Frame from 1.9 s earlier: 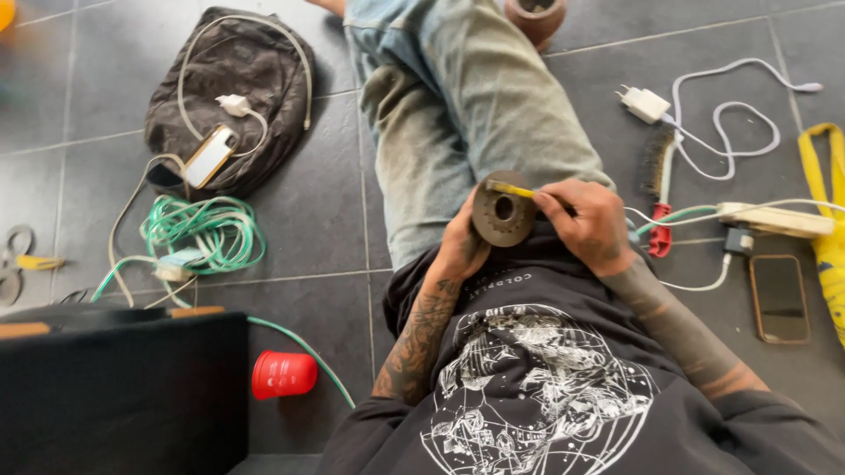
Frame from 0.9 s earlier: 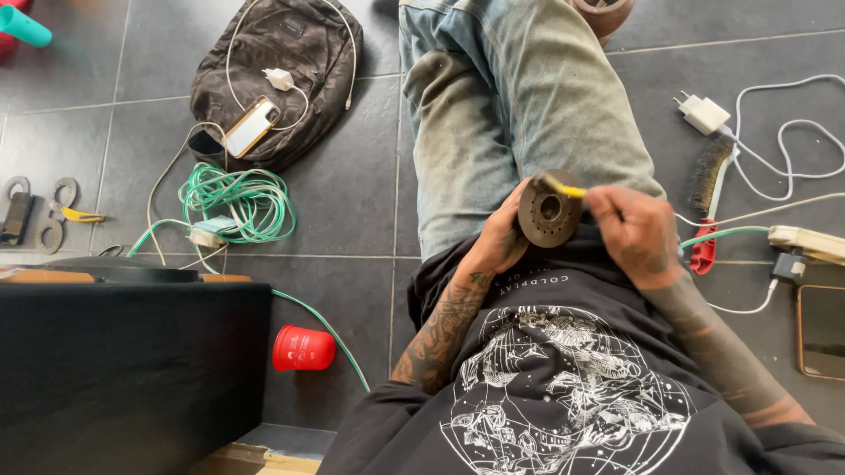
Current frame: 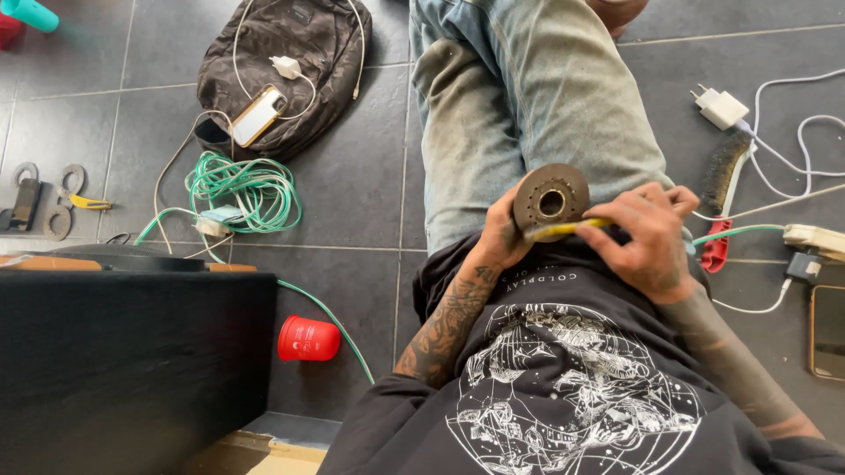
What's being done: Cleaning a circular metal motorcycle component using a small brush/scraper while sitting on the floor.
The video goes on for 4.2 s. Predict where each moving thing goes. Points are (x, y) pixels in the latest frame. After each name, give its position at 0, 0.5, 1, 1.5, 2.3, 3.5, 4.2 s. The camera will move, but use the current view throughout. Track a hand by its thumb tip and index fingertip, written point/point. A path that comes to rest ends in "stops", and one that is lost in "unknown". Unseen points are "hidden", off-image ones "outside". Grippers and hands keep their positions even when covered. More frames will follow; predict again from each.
round perforated metal motorcycle part: (551, 203) (547, 198) (558, 191) (559, 181) stops
small yellow-handled brush: (568, 228) (611, 198) (607, 215) (611, 209) (618, 204) (616, 196) (617, 190)
left hand: (526, 183)/(548, 177) (521, 185)/(538, 187) (529, 177)/(553, 174) (530, 167)/(556, 162) (527, 167)/(556, 161) (531, 166)/(563, 161) (530, 165)/(562, 156)
right hand: (581, 220)/(595, 213) (611, 199)/(627, 198) (613, 210)/(626, 210) (621, 202)/(636, 200) (628, 197)/(645, 201) (632, 194)/(646, 194) (630, 190)/(642, 186)

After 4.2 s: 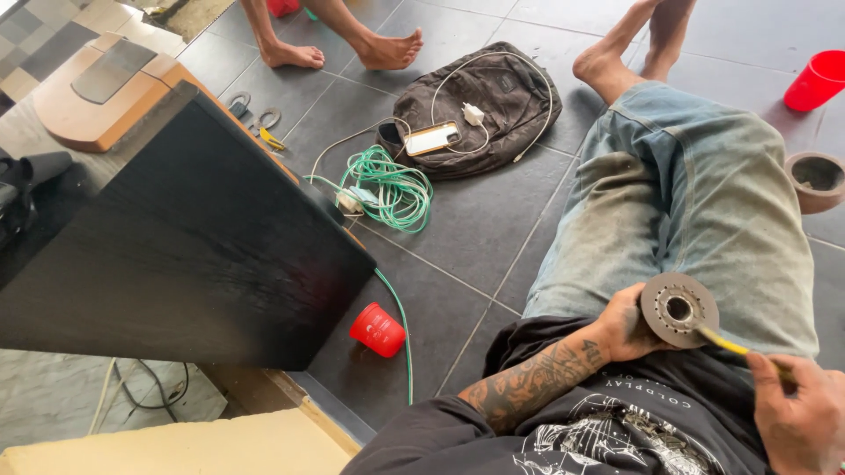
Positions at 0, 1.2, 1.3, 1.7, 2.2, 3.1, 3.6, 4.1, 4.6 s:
round perforated metal motorcycle part: (679, 310) (673, 307) (674, 307) (666, 308) (665, 317) (660, 325) (647, 317) (641, 310) (641, 310)
small yellow-handled brush: (739, 350) (730, 351) (743, 348) (729, 350) (727, 358) (770, 330) (723, 341) (772, 344) (802, 362)
left hand: (660, 285)/(695, 293) (648, 277)/(682, 286) (649, 275)/(683, 283) (650, 281)/(672, 292) (660, 290)/(674, 302) (671, 314)/(684, 328) (662, 322)/(670, 338) (653, 329)/(658, 344) (643, 330)/(647, 345)
right hand: (755, 355)/(768, 359) (742, 354)/(754, 364) (751, 351)/(761, 363) (736, 347)/(755, 360) (739, 353)/(764, 367) (771, 336)/(783, 346) (736, 338)/(757, 342) (776, 343)/(791, 349) (803, 364)/(807, 365)

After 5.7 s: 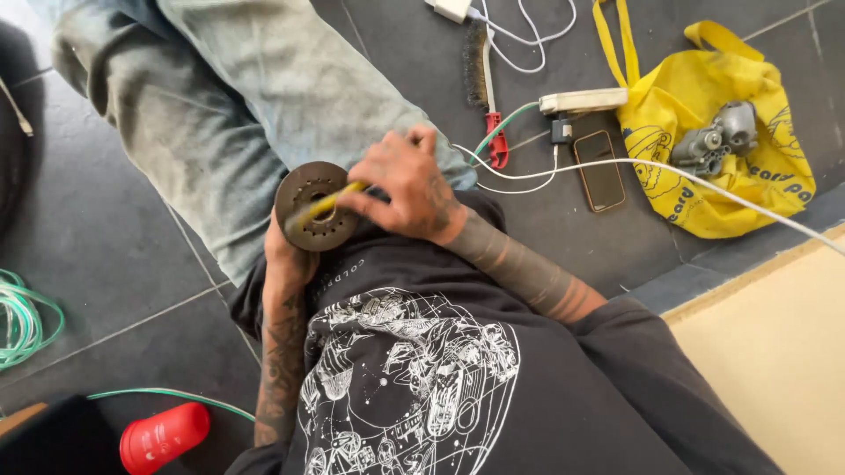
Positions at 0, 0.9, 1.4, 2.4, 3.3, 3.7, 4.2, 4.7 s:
round perforated metal motorcycle part: (318, 207) (313, 190) (308, 193) stops
small yellow-handled brush: (331, 202) (343, 195) (345, 207) (355, 194) (353, 184) (352, 172) (357, 186) (343, 213)
left hand: (287, 192)/(308, 185) (277, 185)/(296, 173) (270, 184)/(290, 171) stops
right hand: (331, 202)/(356, 184) (341, 197)/(368, 186) (346, 204)/(373, 192) (351, 198)/(378, 186) (354, 188)/(376, 177) (354, 177)/(377, 167) (351, 191)/(373, 176) (347, 201)/(368, 185)

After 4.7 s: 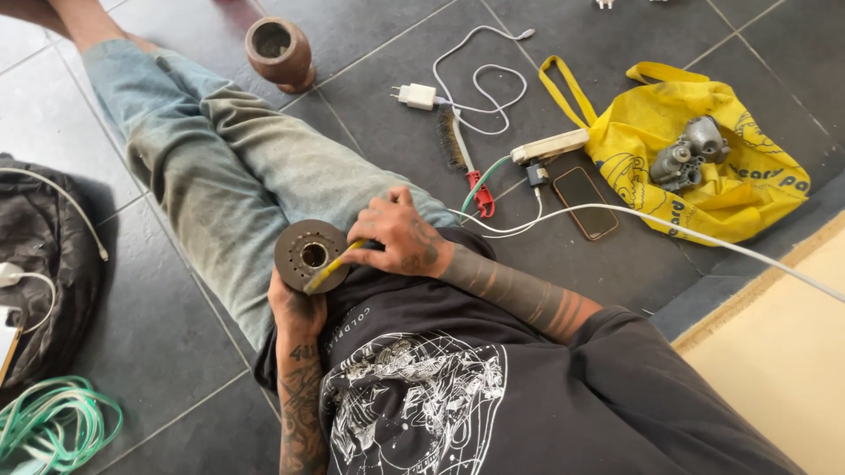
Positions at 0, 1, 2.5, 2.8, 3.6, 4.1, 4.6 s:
round perforated metal motorcycle part: (313, 256) (318, 253) (294, 224) (305, 220) (314, 217) stops
small yellow-handled brush: (337, 263) (340, 229) (318, 205) (324, 199) (326, 205) (302, 215) (299, 235)
left hand: (283, 254)/(297, 243) (289, 251)/(304, 241) (267, 217)/(285, 208) (277, 212)/(293, 203) (275, 212)/(294, 200) (275, 209)/(297, 197) (279, 209)/(300, 195)
right hand: (338, 252)/(355, 237) (344, 231)/(361, 223) (323, 205)/(337, 196) (332, 200)/(342, 194) (332, 205)/(338, 196) (315, 216)/(308, 211) (315, 228)/(305, 222)

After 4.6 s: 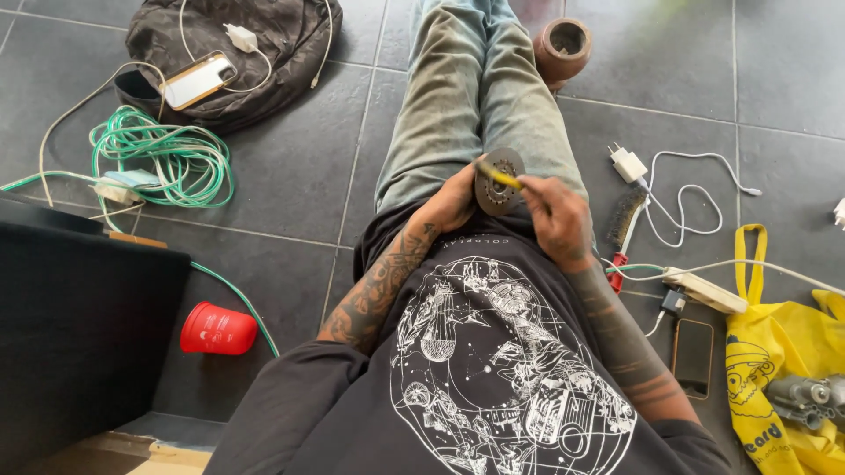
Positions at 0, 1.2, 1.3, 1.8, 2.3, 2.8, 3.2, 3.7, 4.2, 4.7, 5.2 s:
small yellow-handled brush: (510, 181) (525, 167) (526, 171) (530, 169) (491, 199) (527, 166) (521, 172) (509, 178) (514, 177) (519, 169) (525, 162)
right hand: (527, 186)/(523, 175) (528, 184)/(530, 171) (529, 184)/(530, 170) (534, 184)/(535, 170) (508, 203)/(504, 189) (533, 180)/(532, 167) (528, 183)/(525, 169) (523, 190)/(524, 174) (523, 185)/(524, 169) (526, 181)/(529, 166) (530, 176)/(533, 161)

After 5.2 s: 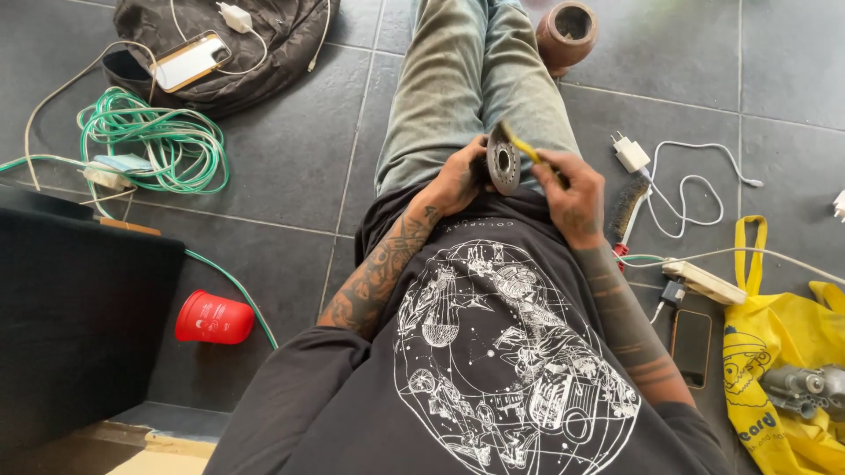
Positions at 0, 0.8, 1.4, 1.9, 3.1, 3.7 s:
left hand: (491, 151)/(503, 146) (495, 152)/(507, 141) (492, 139)/(510, 135) (488, 137)/(504, 144) (486, 132)/(503, 136) (491, 131)/(507, 148)

